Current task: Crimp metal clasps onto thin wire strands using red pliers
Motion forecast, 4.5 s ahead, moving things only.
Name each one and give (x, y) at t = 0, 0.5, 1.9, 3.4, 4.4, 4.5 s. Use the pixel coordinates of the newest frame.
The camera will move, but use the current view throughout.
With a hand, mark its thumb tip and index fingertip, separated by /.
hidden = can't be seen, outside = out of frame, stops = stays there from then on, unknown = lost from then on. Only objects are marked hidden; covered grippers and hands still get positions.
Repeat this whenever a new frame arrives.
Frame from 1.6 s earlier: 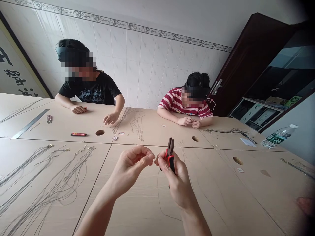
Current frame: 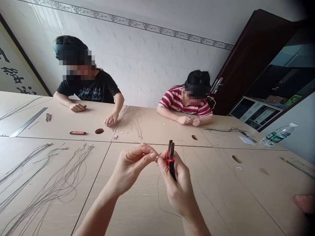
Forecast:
red and black pliers: (170, 160) (169, 162) (177, 159) (167, 168) (174, 160) (176, 159)
thin wire strand with gold clasp: (158, 194) (158, 195) (158, 196) (151, 157) (159, 194) (158, 194)
left hand: (156, 155)/(157, 162) (155, 157)/(153, 165) (154, 158)/(154, 166) (146, 153)/(152, 157) (149, 164)/(163, 158) (149, 160)/(160, 159)
right hand: (161, 159)/(159, 164) (160, 159)/(159, 165) (166, 161)/(163, 156) (155, 168)/(153, 157) (164, 155)/(164, 156) (165, 155)/(164, 155)

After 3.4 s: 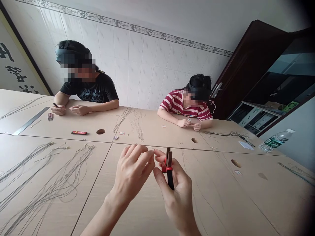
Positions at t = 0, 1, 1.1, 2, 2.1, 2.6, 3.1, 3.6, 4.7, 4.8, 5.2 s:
red and black pliers: (169, 168) (175, 161) (178, 160) (173, 166) (174, 165) (172, 168) (170, 169) (165, 166) (170, 164) stops
thin wire strand with gold clasp: (154, 157) (161, 194) (160, 194) (147, 202) stops
left hand: (149, 154)/(154, 158) (152, 164)/(165, 159) (151, 161)/(162, 160) (157, 156)/(155, 165) (157, 157)/(155, 165) (154, 157)/(153, 167) (154, 158)/(151, 166) (154, 155)/(149, 165) (155, 160)/(153, 166) (156, 161)/(153, 167) (156, 160)/(153, 168)
right hand: (157, 168)/(155, 158) (166, 156)/(165, 157) (167, 157)/(166, 157) (165, 160)/(162, 160) (164, 160)/(162, 160) (163, 163)/(160, 162) (162, 165)/(158, 163) (157, 165)/(156, 166) (160, 163)/(160, 172) stops

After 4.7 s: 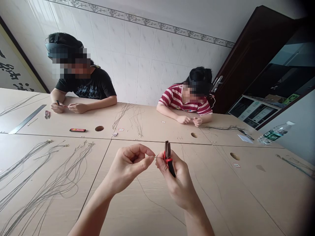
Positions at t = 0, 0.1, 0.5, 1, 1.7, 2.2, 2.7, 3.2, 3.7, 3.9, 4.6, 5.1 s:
red and black pliers: (168, 159) (168, 159) (168, 160) (168, 160) (175, 147) (159, 156) (170, 166) (190, 173) (198, 158) (191, 156) (160, 168) (168, 170)
thin wire strand with gold clasp: (148, 197) (148, 198) (147, 198) (140, 198) (141, 196) (111, 204) (109, 203) (125, 201) (137, 222) (160, 191) (118, 196) (126, 204)
left hand: (154, 156)/(151, 161) (154, 156)/(151, 162) (154, 156)/(151, 164) (145, 145)/(146, 143) (137, 151)/(143, 174) (98, 132)/(96, 124) (95, 136)/(100, 123) (140, 135)/(152, 138) (165, 173)/(174, 209) (167, 199)/outside (111, 133)/(123, 121) (151, 146)/(158, 156)
right hand: (159, 158)/(159, 167) (158, 158)/(159, 167) (157, 159)/(159, 167) (159, 158)/(161, 167) (166, 145)/(166, 152) (151, 153)/(150, 159) (158, 163)/(157, 170) (178, 170)/(175, 178) (192, 151)/(192, 157) (187, 150)/(188, 155) (150, 165)/(149, 172) (159, 166)/(155, 170)

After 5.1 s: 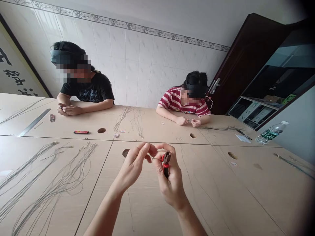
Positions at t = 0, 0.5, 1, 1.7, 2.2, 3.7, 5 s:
red and black pliers: (166, 165) (170, 162) (168, 160) (164, 161) (162, 162) (151, 158) (156, 155)
thin wire strand with gold clasp: (129, 193) (138, 193) (143, 193) (140, 194) (139, 194) (140, 190) (148, 192)
left hand: (151, 144)/(157, 153) (154, 148)/(155, 158) (154, 149)/(152, 156) (151, 149)/(149, 158) (149, 151)/(147, 159) (140, 143)/(140, 150) (151, 147)/(151, 154)
right hand: (158, 161)/(155, 164) (161, 156)/(160, 154) (162, 155)/(160, 157) (161, 157)/(157, 157) (159, 158)/(155, 157) (152, 168)/(148, 159) (158, 162)/(156, 163)

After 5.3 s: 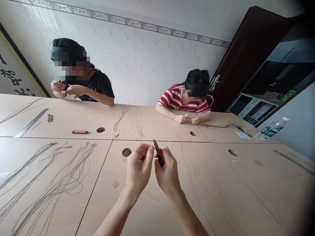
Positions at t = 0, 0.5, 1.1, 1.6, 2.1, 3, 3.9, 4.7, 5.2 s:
red and black pliers: (159, 153) (161, 153) (163, 152) (165, 151) (165, 150) (160, 155) (167, 153) (190, 145) (228, 149)
thin wire strand with gold clasp: (149, 191) (146, 191) (148, 189) (149, 188) (149, 188) (143, 187) (144, 186) (133, 148) (133, 161)
left hand: (153, 146)/(153, 155) (157, 151)/(155, 162) (153, 153)/(153, 164) (153, 153)/(154, 163) (153, 152)/(154, 162) (154, 149)/(153, 156) (156, 152)/(156, 157) (83, 136)/(87, 151) unknown
right hand: (160, 160)/(157, 161) (162, 158)/(160, 161) (163, 157)/(161, 160) (165, 155)/(162, 158) (164, 153)/(163, 157) (159, 159)/(157, 157) (159, 151)/(160, 159) (181, 143)/(181, 148) (217, 142)/(219, 146)

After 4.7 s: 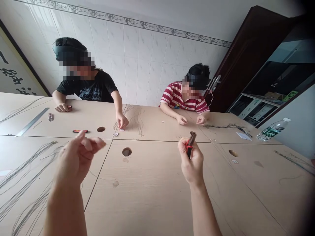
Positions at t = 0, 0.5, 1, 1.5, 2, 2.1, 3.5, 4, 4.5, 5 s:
red and black pliers: (190, 146) (228, 149) (184, 151) (177, 157) (161, 165) (161, 167) (184, 159) (193, 155) (182, 156) (172, 166)
thin wire strand with gold clasp: (133, 147) (133, 160) (121, 210) (118, 197) (122, 154) (121, 157) (142, 162) (148, 169) (169, 188) (120, 171)
right hand: (181, 143)/(181, 148) (217, 142)/(219, 147) (176, 148)/(177, 152) (167, 152)/(168, 159) (152, 161)/(153, 167) (152, 163)/(153, 169) (174, 153)/(172, 159) (182, 149)/(180, 154) (173, 150)/(171, 156) (162, 159)/(160, 164)

